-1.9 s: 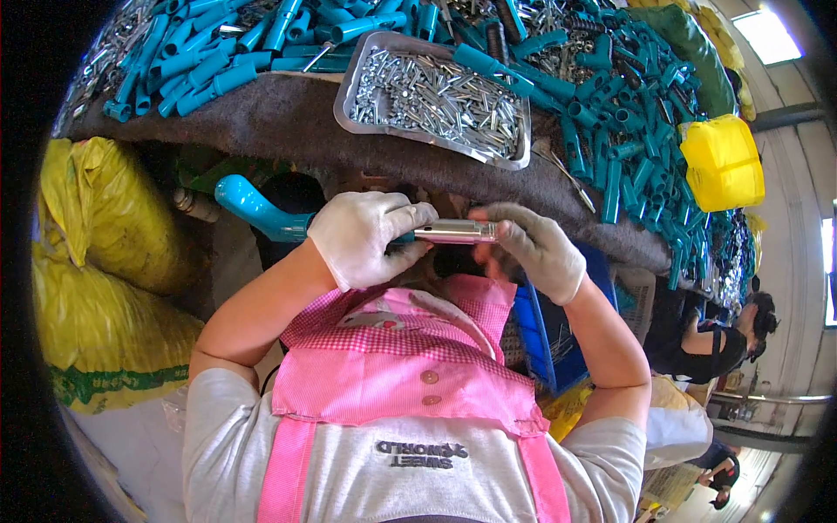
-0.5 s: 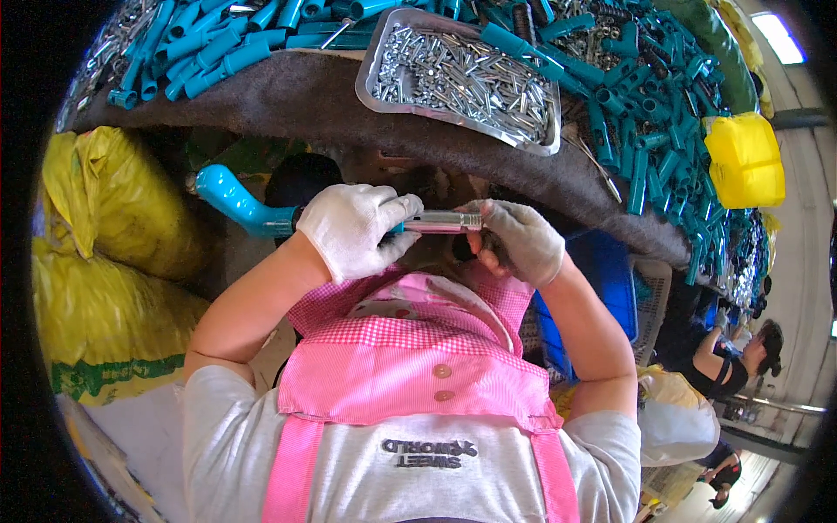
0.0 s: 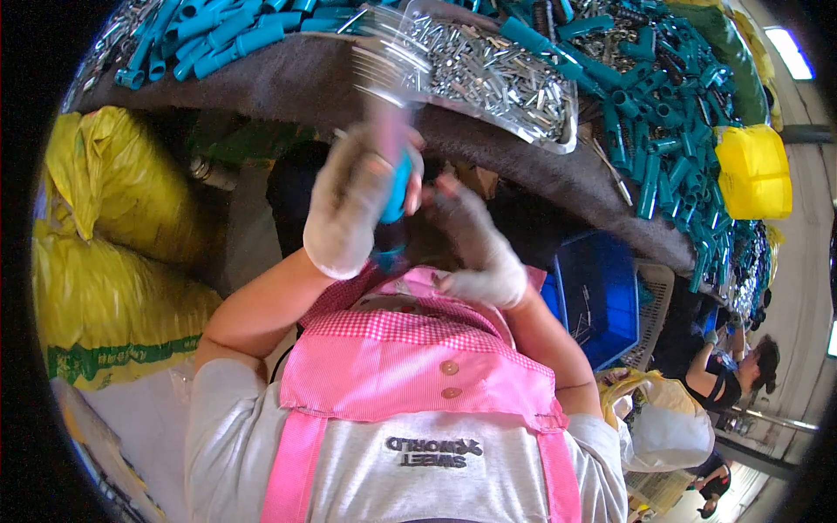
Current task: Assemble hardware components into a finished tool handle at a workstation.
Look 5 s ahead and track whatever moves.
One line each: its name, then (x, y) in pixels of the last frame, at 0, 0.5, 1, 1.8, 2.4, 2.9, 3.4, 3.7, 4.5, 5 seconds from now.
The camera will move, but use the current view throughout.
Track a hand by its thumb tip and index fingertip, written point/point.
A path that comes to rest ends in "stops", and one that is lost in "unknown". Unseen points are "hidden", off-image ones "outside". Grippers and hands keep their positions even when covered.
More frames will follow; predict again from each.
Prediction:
assembled teal pistol-grip tool with metal barrel: (391, 183) (437, 286) (432, 271) hidden hidden (579, 446) (443, 448) (441, 446) hidden hidden
metal firing pin with thick end: (353, 20) (353, 20) (353, 20) (353, 20) (353, 20) (353, 20) (353, 20) (353, 20) (353, 20) (367, 7)
left hand: (381, 166)/(409, 145) (432, 276)/(429, 273) (411, 280)/(411, 269) (434, 217)/(419, 226) (428, 218)/(413, 226) (382, 111)/(412, 114) (312, 12)/(327, 13) (357, 14)/(374, 20) (382, 96)/(409, 81) (375, 33)/(377, 21)
right hand: (439, 290)/(444, 188) (435, 296)/(443, 266) (436, 277)/(442, 250) (427, 260)/(434, 260) (421, 264)/(424, 264) (581, 482)/(598, 460) (456, 447)/(455, 445) (467, 426)/(459, 424) (512, 354)/(509, 344) (558, 49)/(553, 52)

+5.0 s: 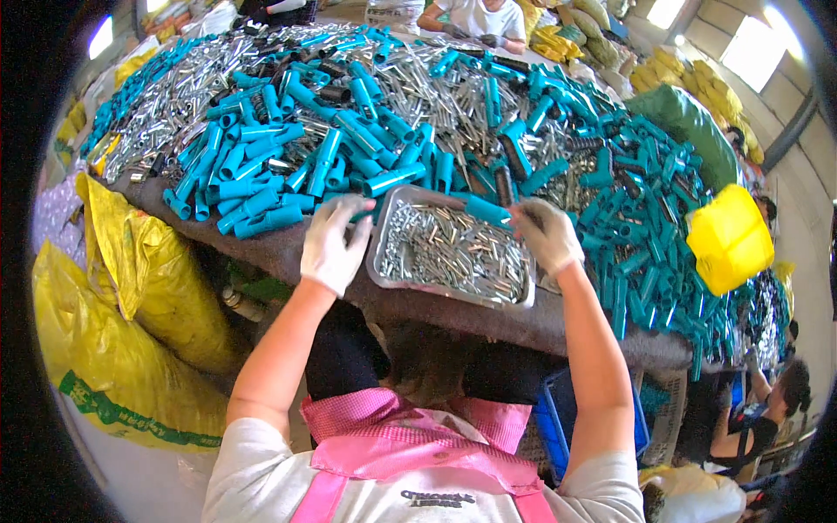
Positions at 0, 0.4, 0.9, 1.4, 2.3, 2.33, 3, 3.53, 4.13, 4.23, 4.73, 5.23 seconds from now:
metal firing pin with thick end: (366, 193) (373, 182) (388, 183) stops
slotted steel barrel tube: hidden hidden (496, 143) (544, 238) (454, 307) (461, 309) (500, 363) (519, 389) (490, 385) (486, 385) (500, 387) (474, 387)
thin metal firing pin: hidden hidden hidden hidden hidden hidden hidden hidden hidden hidden (602, 404) (541, 381)
left hand: (370, 225)/(371, 213) (368, 187)/(360, 172) (360, 185)/(368, 178) (285, 165)/(283, 163) (456, 299)/(461, 294) (475, 317)/(476, 306) (500, 363)/(508, 363) (525, 384)/(526, 383) (491, 379)/(494, 376) (488, 379)/(490, 376) (505, 381)/(506, 379) (472, 379)/(477, 380)
right hand: (514, 215)/(513, 216) (479, 171)/(481, 168) (506, 165)/(509, 169) (551, 274)/(550, 269) (478, 347)/(490, 326) (481, 348)/(498, 324) (525, 351)/(518, 339) (544, 382)/(544, 364) (567, 467)/(566, 465) (568, 465)/(564, 466) (594, 421)/(593, 417) (562, 389)/(564, 378)

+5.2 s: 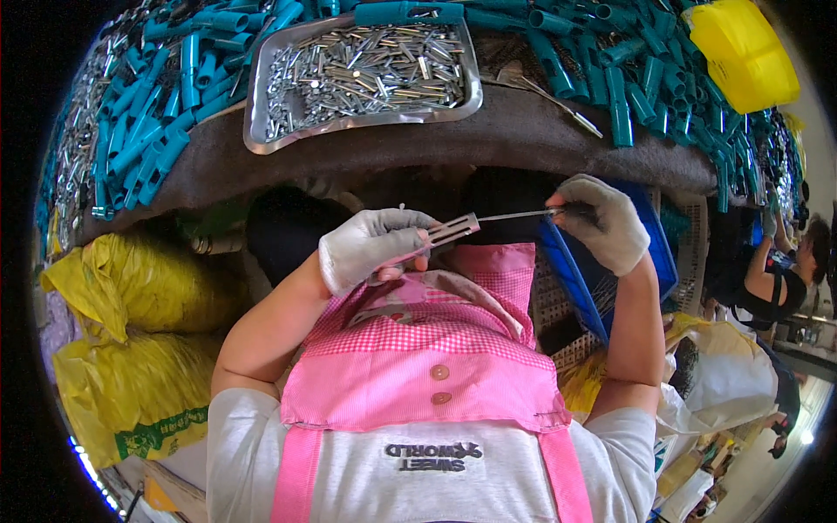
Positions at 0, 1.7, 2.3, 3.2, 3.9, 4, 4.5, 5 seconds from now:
slotted steel barrel tube: (432, 241) (425, 262) (426, 270) (351, 218) (256, 214) (252, 213) (249, 196) (296, 206)
thin metal firing pin: (526, 213) (484, 242) (457, 253) hidden hidden hidden hidden hidden
short coil spring: hidden hidden hidden hidden hidden hidden (276, 108) (319, 164)
left hand: (422, 231)/(435, 230) (427, 263)/(448, 252) (423, 263)/(439, 260) (341, 222)/(356, 200) (249, 225)/(257, 199) (243, 226)/(253, 200) (237, 201)/(250, 181) (281, 215)/(292, 201)
right hand: (558, 221)/(558, 206) (480, 260)/(476, 243) (471, 249)/(459, 242) (444, 114)/(430, 103) (184, 74)/(195, 56) (183, 64)/(194, 48) (293, 98)/(268, 94) outside

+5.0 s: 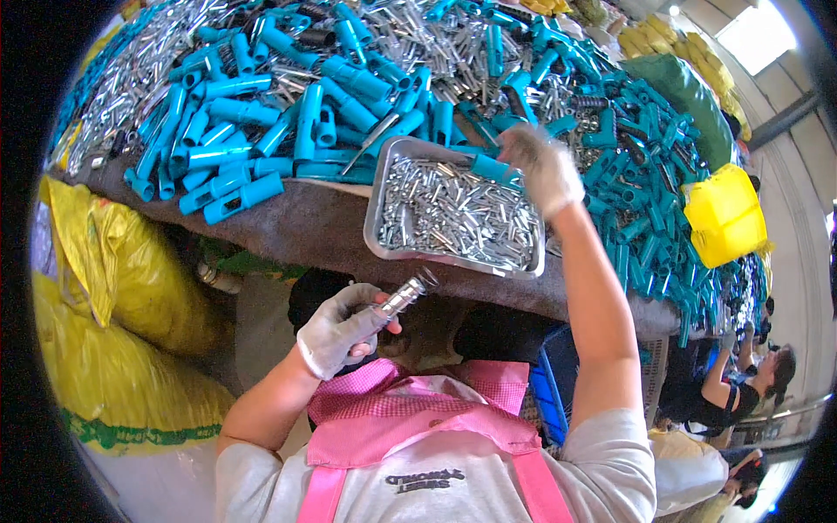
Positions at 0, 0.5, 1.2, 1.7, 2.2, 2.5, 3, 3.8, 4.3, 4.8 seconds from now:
slotted steel barrel tube: (390, 307) (411, 294) (431, 348) (412, 368) (391, 382) hidden hidden hidden hidden (371, 361)
teal slotted plastic sleeve: (560, 127) (601, 183) (501, 311) (471, 350) (437, 362) (438, 335) (424, 306) (435, 316) (386, 301) (372, 282)
left hand: (378, 312)/(382, 300) (400, 290)/(409, 285) (437, 343)/(443, 332) (429, 345)/(442, 346) (437, 345)/(445, 349) (426, 331)/(436, 328) (404, 307)/(420, 314) (419, 325)/(427, 308) (380, 323)/(384, 299) (353, 283)/(381, 286)
right hand: (511, 162)/(510, 155) (595, 185)/(587, 160) (507, 321)/(498, 293) (505, 313)/(489, 328) (474, 317)/(461, 334) (473, 287)/(467, 288) (493, 238)/(494, 224) (441, 330)/(449, 308) (425, 268)/(424, 251) (434, 199)/(433, 190)

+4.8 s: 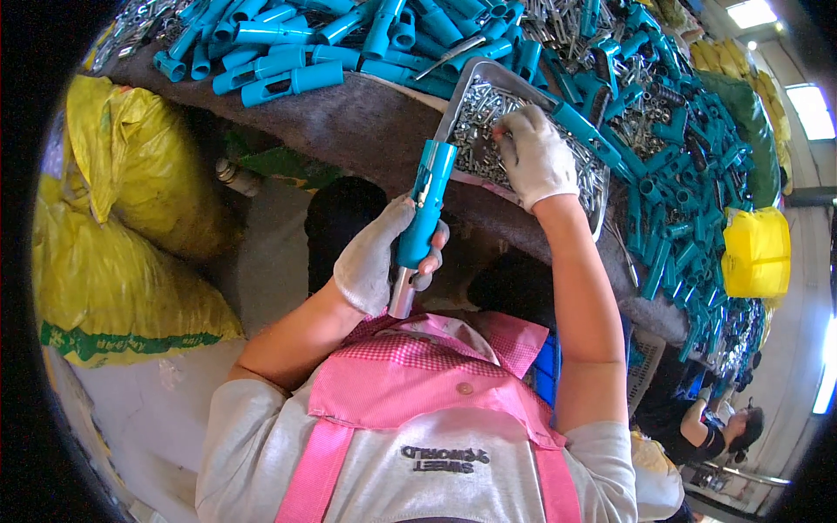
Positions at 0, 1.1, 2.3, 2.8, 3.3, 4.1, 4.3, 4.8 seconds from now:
slotted steel barrel tube: (403, 293) hidden (401, 314) (396, 314) hidden hidden hidden hidden
teal slotted plastic sleeve: (426, 203) (447, 212) (450, 219) (440, 221) (357, 159) (363, 181) (420, 189) (518, 259)
black rubber grip with white lettering: hidden hidden hidden hidden hidden (502, 18) (540, 126) (617, 239)
left hand: (404, 199)/(434, 210) (450, 239)/(445, 201) (433, 203)/(491, 212) (414, 202)/(475, 226) (319, 170)/(373, 152) (359, 191)/(367, 182) (409, 216)/(406, 192) (505, 286)/(496, 257)
right hand: (508, 134)/(509, 124) (466, 216)/(462, 226) (471, 234)/(470, 226) (462, 230)/(457, 221) (372, 271)/(387, 249) (529, 5)/(510, 7) (566, 121)/(555, 99) (646, 265)/(644, 213)

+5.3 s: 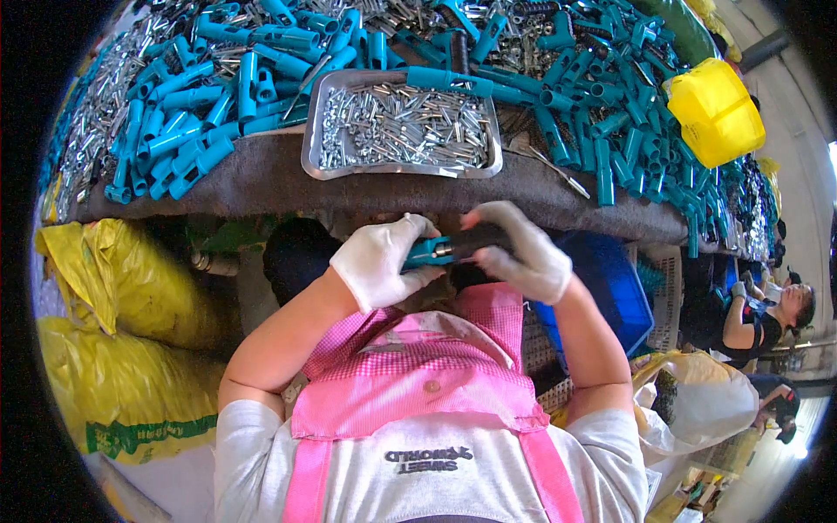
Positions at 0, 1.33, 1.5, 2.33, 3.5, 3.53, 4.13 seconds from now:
teal slotted plastic sleeve: (429, 252) (377, 247) (365, 257) (332, 277) hidden hidden hidden
black rubber grip with white lettering: (479, 241) (398, 230) (387, 235) (355, 258) (394, 359) (393, 359) (361, 295)
long dark coil spring: hidden (427, 212) (415, 203) (390, 228) hidden hidden hidden
teal pistol-grip handle: hidden hidden hidden (450, 212) (452, 335) (451, 338) (436, 283)
left hand: (434, 273)/(430, 235) (400, 249)/(395, 200) (396, 257)/(384, 214) (354, 281)/(349, 249) (393, 387)/(409, 368) (394, 386)/(408, 370) (357, 311)/(348, 286)
right hand: (471, 257)/(470, 226) (429, 219)/(428, 209) (437, 154)/(434, 145) (474, 240)/(450, 203) (461, 340)/(438, 322) (457, 335)/(434, 321) (439, 267)/(418, 262)

